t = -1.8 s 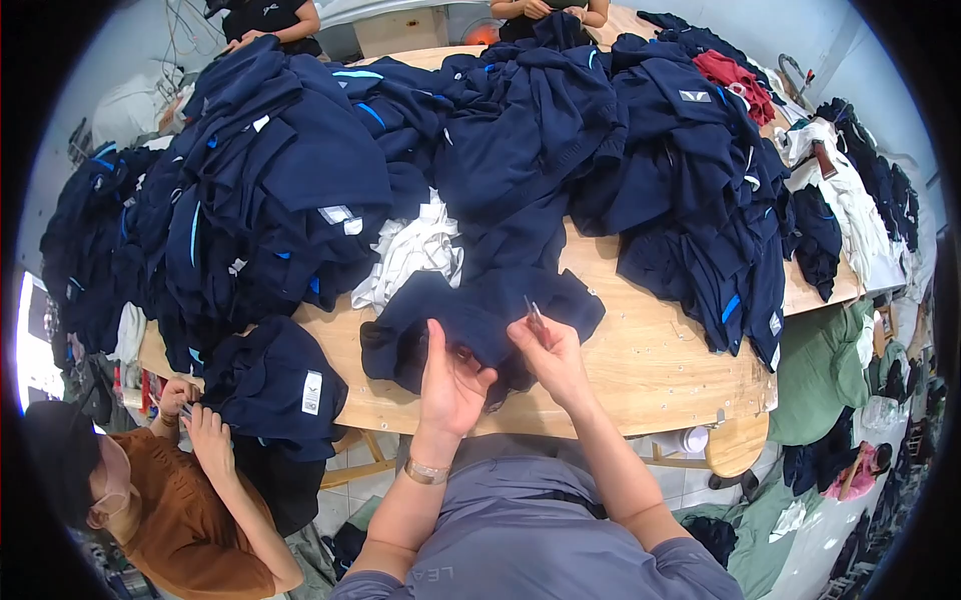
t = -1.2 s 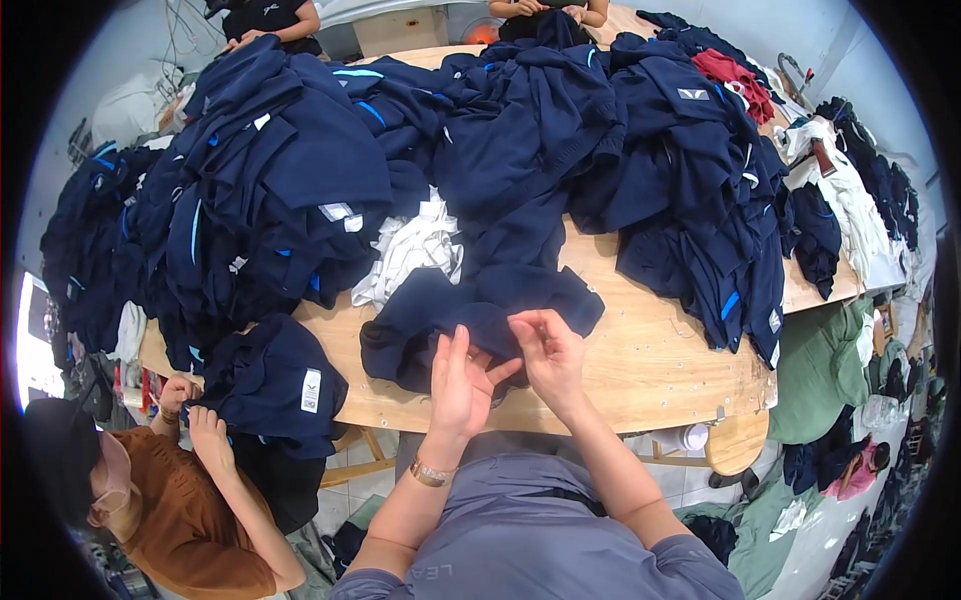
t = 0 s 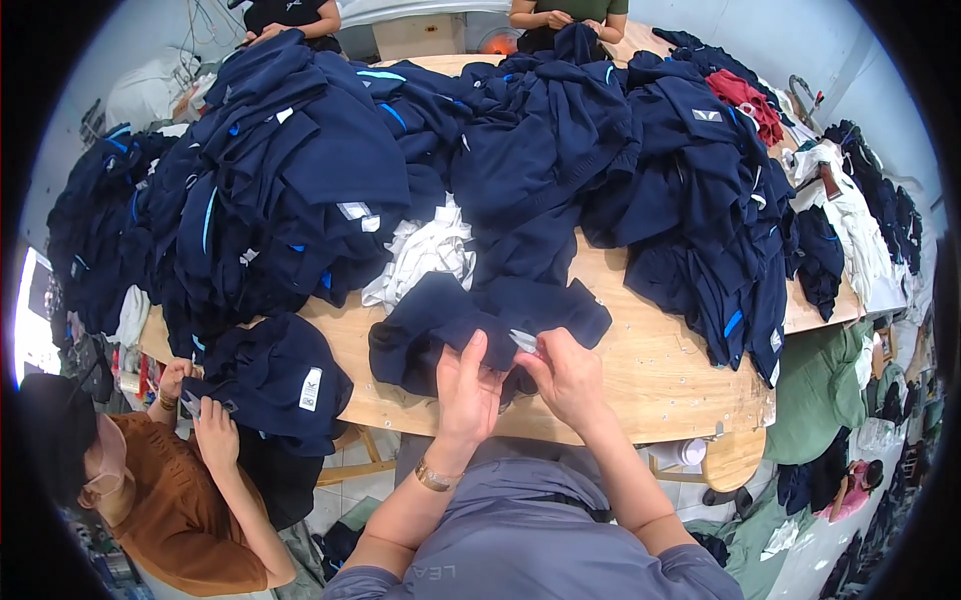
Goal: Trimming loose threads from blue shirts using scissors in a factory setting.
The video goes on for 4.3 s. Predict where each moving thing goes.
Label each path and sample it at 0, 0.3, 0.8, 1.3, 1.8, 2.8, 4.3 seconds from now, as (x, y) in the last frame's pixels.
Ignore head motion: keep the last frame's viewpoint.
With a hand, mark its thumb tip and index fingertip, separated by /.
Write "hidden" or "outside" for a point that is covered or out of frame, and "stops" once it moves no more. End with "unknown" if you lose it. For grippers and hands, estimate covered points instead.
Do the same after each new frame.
left hand: (473, 335)/(484, 323) (481, 339)/(482, 327) (483, 340)/(482, 329) (489, 344)/(485, 334) (492, 346)/(489, 335) (489, 347)/(488, 335) (465, 333)/(482, 335)
right hand: (516, 357)/(540, 348) (514, 357)/(541, 348) (517, 364)/(543, 351) (516, 364)/(542, 348) (516, 351)/(533, 353) (510, 363)/(526, 370) (514, 374)/(543, 366)

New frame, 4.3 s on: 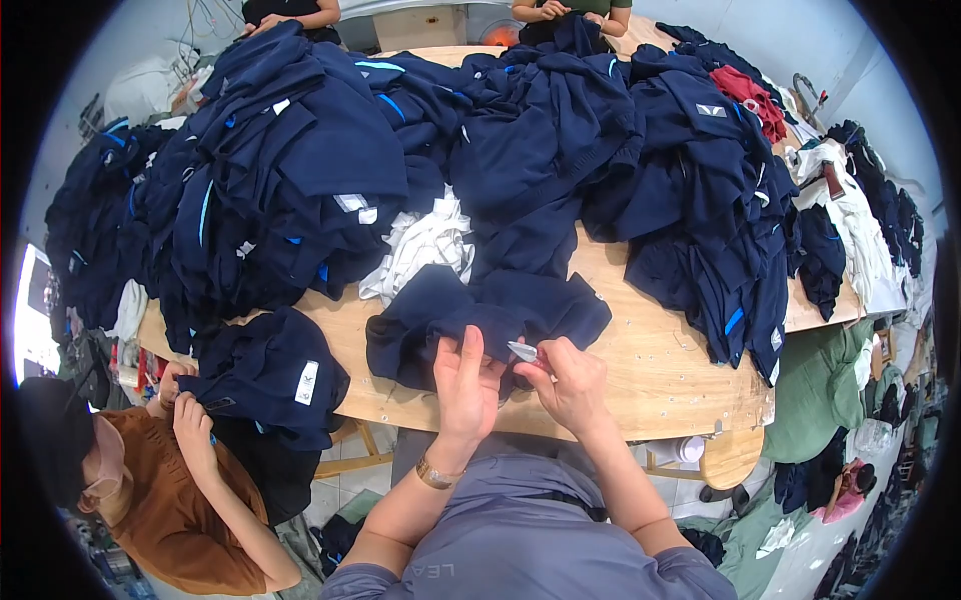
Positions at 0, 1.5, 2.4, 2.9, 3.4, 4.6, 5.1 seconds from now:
navy shirt with light blue trim: (483, 315) (485, 315) (486, 313) (483, 313) (478, 331) (490, 343) (489, 337)
red-handled thread snips: (527, 354) (539, 340) (571, 312) (570, 321) (568, 327) (516, 306) (544, 319)
left hand: (463, 328)/(480, 330) (491, 339)/(481, 314) (494, 343)/(486, 320) (490, 340)/(482, 319) (537, 374)/(531, 351) (463, 357)/(466, 337) (462, 310)/(475, 308)
right hand: (512, 370)/(542, 362) (531, 353)/(543, 352) (561, 329)/(550, 341) (531, 331)/(535, 327) (547, 335)/(549, 343) (491, 355)/(488, 328) (505, 326)/(503, 304)

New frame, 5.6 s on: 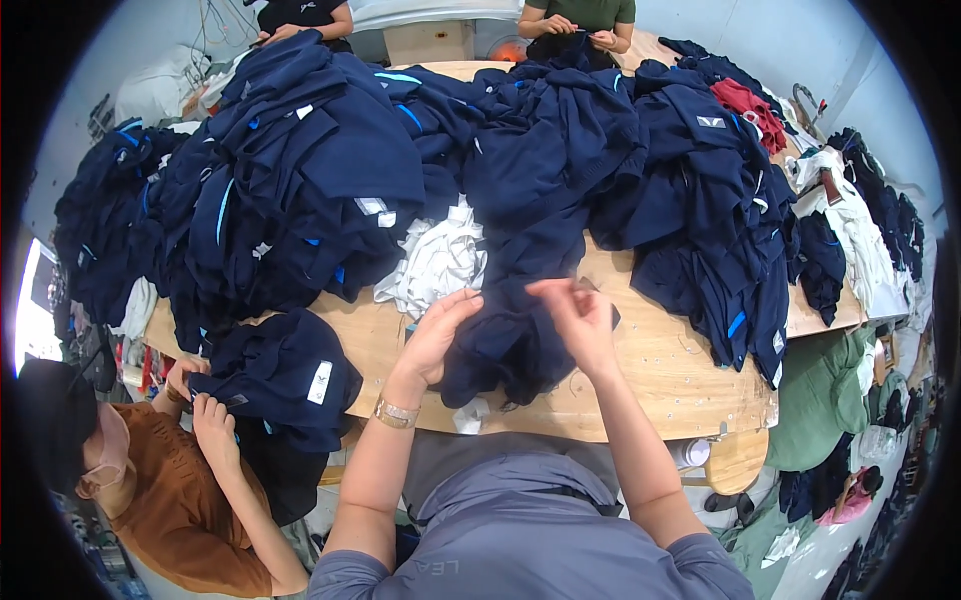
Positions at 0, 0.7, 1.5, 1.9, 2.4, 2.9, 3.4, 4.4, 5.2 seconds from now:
navy shirt with light blue trim: (508, 339) (505, 339) (498, 309) (507, 312) (506, 322) (505, 322) (501, 316) stops
red-handled thread snips: (580, 297) (557, 291) (566, 329) (533, 346) (656, 325) (602, 328) (525, 355) (535, 342) (531, 344)
left hand: (478, 300)/(486, 301) (489, 335)/(471, 342) (419, 318)/(445, 307) (462, 336)/(494, 321) (450, 340)/(462, 334) (470, 345)/(471, 331) (492, 358)/(501, 345) (494, 347)/(514, 348) (494, 348)/(513, 351)
right hand: (534, 298)/(531, 289) (521, 294)/(534, 297) (563, 331)/(560, 317) (507, 334)/(512, 316) (639, 315)/(625, 330) (569, 330)/(584, 335) (509, 339)/(509, 325) (523, 353)/(547, 351) (520, 353)/(549, 352)

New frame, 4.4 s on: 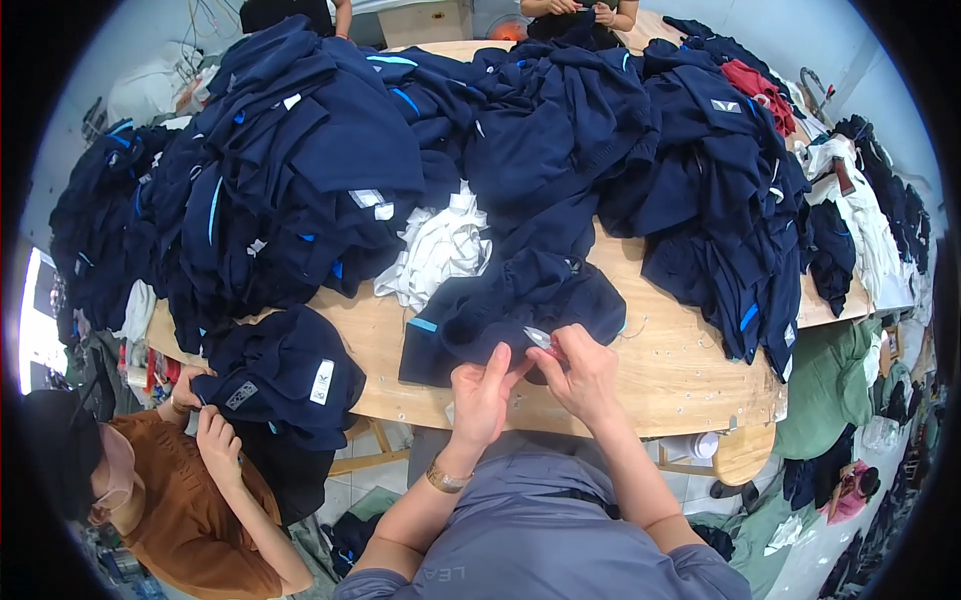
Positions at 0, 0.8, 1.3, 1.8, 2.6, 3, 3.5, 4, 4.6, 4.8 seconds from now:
red-handled thread snips: (544, 342) (539, 344) (559, 325) (627, 359) (618, 356) (617, 357) (614, 359) (608, 355) stops
left hand: (500, 349)/(522, 350) (500, 350)/(521, 353) (498, 345)/(515, 359) (515, 394)/(511, 376) (524, 392)/(517, 373) (522, 390)/(516, 371) (521, 393)/(512, 373) (513, 391)/(510, 376) stops
right hand: (531, 354)/(556, 350) (528, 354)/(558, 352) (545, 336)/(567, 336) (617, 362)/(631, 357) (610, 359)/(628, 349) (604, 361)/(623, 351) (606, 360)/(626, 346) (598, 363)/(616, 361) stops

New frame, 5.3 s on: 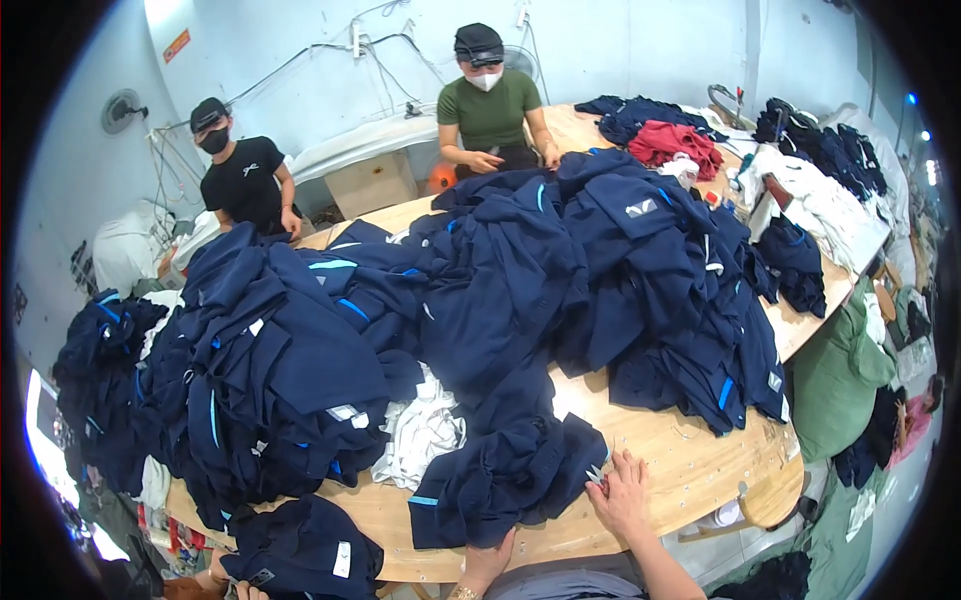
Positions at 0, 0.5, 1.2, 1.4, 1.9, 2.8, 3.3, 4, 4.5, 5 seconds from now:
left hand: (514, 532)/(510, 522) (518, 527)/(513, 517) (550, 537)/(540, 518) (554, 537)/(547, 518) (523, 522)/(512, 514) (532, 519)/(522, 508) (525, 524)/(526, 505) (528, 520)/(524, 504) (532, 524)/(524, 515) (525, 517)/(510, 506)
right hand: (589, 488)/(608, 480) (592, 487)/(611, 478) (596, 483)/(612, 462) (598, 482)/(614, 464) (595, 485)/(612, 462) (599, 482)/(615, 467) (597, 484)/(613, 466) (598, 482)/(615, 462) (597, 481)/(614, 469) (596, 482)/(612, 475)

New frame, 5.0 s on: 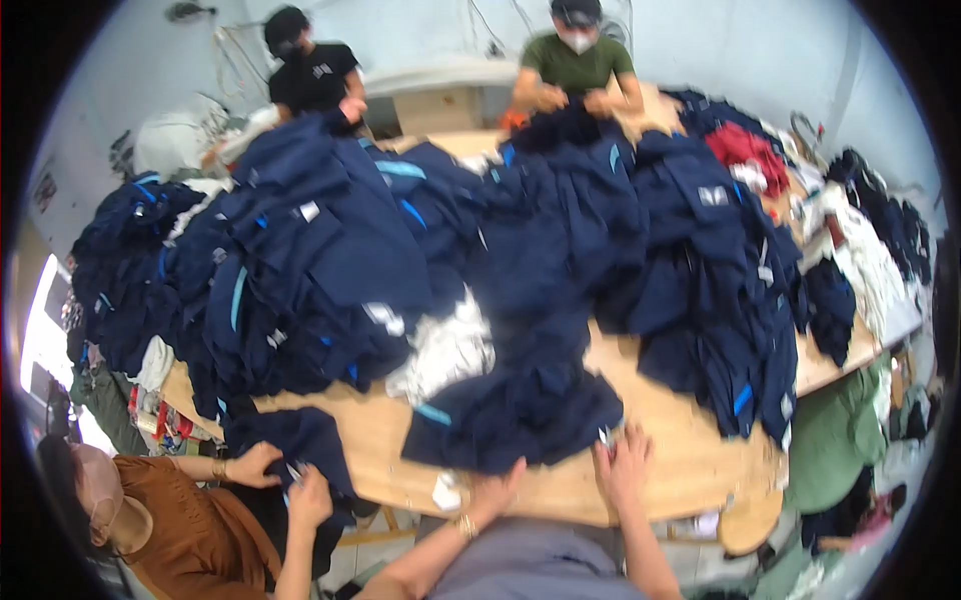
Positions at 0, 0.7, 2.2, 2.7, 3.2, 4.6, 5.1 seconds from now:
red-handled thread snips: (607, 441) (571, 457) (533, 452) (533, 452) (581, 421) (625, 428) (586, 438)
left hand: (526, 465)/(513, 449) (490, 451)/(509, 453) (491, 448)/(514, 450) (489, 447)/(512, 449) (479, 443)/(504, 443) (471, 427)/(508, 422) (518, 455)/(527, 442)
right hand: (601, 448)/(617, 445) (531, 458)/(549, 438) (522, 462)/(548, 458) (523, 463)/(549, 458) (565, 432)/(571, 439) (595, 426)/(609, 433) (552, 440)/(572, 443)

